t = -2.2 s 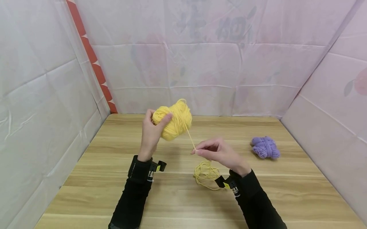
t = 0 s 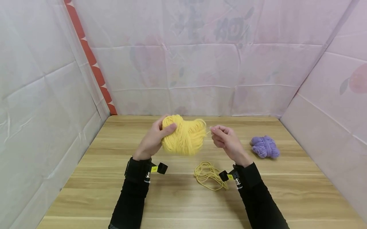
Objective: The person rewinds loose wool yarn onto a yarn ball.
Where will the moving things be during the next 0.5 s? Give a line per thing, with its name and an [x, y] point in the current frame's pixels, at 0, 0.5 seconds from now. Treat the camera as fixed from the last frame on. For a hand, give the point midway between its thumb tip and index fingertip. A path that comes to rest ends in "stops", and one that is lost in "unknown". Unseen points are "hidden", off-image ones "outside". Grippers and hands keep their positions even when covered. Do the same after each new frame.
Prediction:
right hand: [219, 134] [227, 129]

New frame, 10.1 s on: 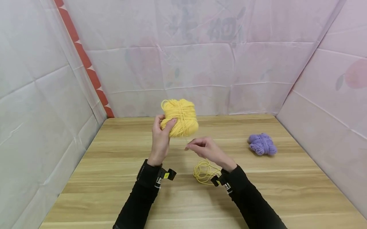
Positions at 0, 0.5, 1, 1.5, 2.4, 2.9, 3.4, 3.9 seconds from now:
yellow yarn ball: hidden [191, 129] [194, 140] [188, 127] [184, 122] [195, 143] [190, 133] [180, 122]

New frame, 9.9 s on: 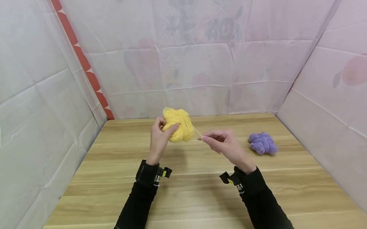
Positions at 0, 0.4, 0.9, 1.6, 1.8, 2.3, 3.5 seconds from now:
yellow yarn ball: [178, 125] [178, 121] [191, 130] [191, 139] [187, 131] [182, 122] [193, 131]
left hand: [178, 126] [175, 123] [187, 129] [193, 139] [188, 132] [180, 124] [189, 127]
right hand: [208, 141] [197, 153] [206, 149] [218, 131] [212, 134] [194, 149] [211, 130]

